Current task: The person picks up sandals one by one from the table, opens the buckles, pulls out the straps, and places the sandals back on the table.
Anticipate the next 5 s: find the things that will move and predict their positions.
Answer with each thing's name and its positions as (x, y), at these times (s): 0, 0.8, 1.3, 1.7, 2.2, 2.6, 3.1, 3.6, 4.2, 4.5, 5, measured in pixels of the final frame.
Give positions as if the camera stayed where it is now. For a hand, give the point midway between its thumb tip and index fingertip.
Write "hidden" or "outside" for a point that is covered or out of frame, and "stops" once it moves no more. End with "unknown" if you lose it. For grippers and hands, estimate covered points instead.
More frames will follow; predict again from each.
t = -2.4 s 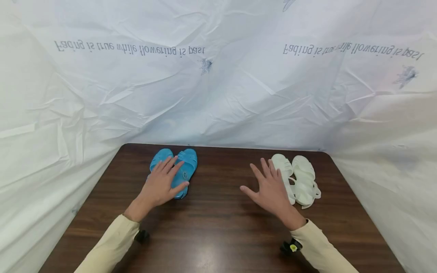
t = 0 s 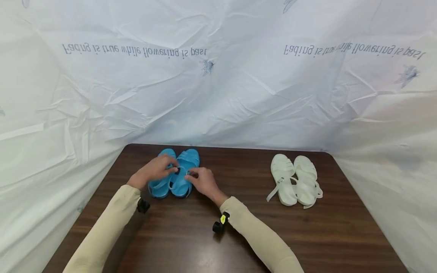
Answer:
blue sandal: (184, 173) (192, 174) (206, 177) (221, 188) (228, 202) (229, 208) stops
left hand: (179, 170) (189, 167) (204, 171) (220, 183) (229, 200) (230, 207) (230, 211) (231, 209) (243, 216) (241, 219) (239, 223)
right hand: (186, 175) (198, 172) (214, 176) (230, 189) (239, 204) (239, 211) (239, 217) (240, 217) (241, 221) (242, 225) (242, 225)

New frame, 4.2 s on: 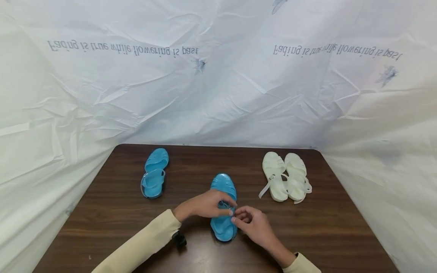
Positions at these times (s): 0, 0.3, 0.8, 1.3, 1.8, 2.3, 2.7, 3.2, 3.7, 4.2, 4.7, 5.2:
left hand: (236, 212) (235, 216) (233, 219) stops

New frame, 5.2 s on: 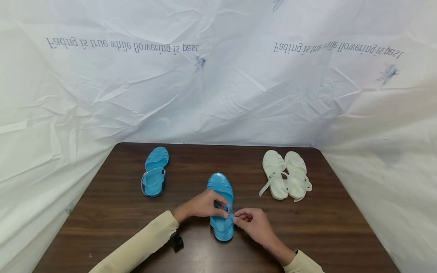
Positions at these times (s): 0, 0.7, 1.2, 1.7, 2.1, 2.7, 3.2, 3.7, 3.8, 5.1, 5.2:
left hand: (231, 217) (228, 217) (229, 216) (231, 213) (229, 205) (226, 209) (226, 211) (229, 204) (232, 203) (227, 206) (227, 206)
right hand: (234, 219) (233, 217) (232, 217) (232, 215) (227, 214) (225, 217) (228, 214) (231, 212) (237, 210) (226, 209) (226, 208)

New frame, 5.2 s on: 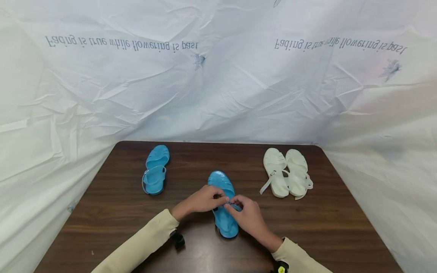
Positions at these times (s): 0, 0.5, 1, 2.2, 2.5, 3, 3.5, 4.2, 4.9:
right hand: (227, 207) (229, 211) (230, 212) stops

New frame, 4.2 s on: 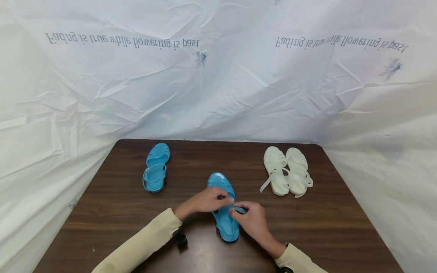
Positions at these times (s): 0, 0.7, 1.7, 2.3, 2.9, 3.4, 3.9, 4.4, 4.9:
left hand: (231, 207) (229, 208) (231, 212) (225, 210) (231, 213) (229, 212) (224, 204) (240, 196) (238, 196)
right hand: (231, 210) (233, 211) (232, 213) (234, 213) (233, 214) (232, 215) (234, 211) (240, 209) (244, 212)

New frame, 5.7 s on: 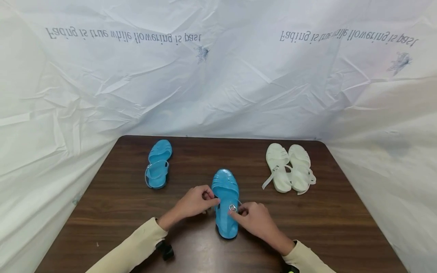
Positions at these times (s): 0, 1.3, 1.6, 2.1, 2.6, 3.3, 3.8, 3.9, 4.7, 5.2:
blue sandal: (226, 203) (218, 191) (211, 180) (194, 161) (183, 161) (182, 162) (183, 162) (183, 163) (181, 155) (181, 155)
blue sandal: (158, 164) (158, 164) (158, 164) (158, 164) (158, 164) (158, 164) (156, 163) (156, 163) (168, 146) (197, 160)
left hand: (218, 203) (200, 185) (171, 164) (152, 159) (151, 163) (149, 166) (141, 161) (140, 159) (153, 146) (186, 160)
right hand: (233, 215) (229, 202) (224, 192) (204, 174) (193, 172) (190, 172) (192, 168) (192, 168) (190, 159) (203, 164)

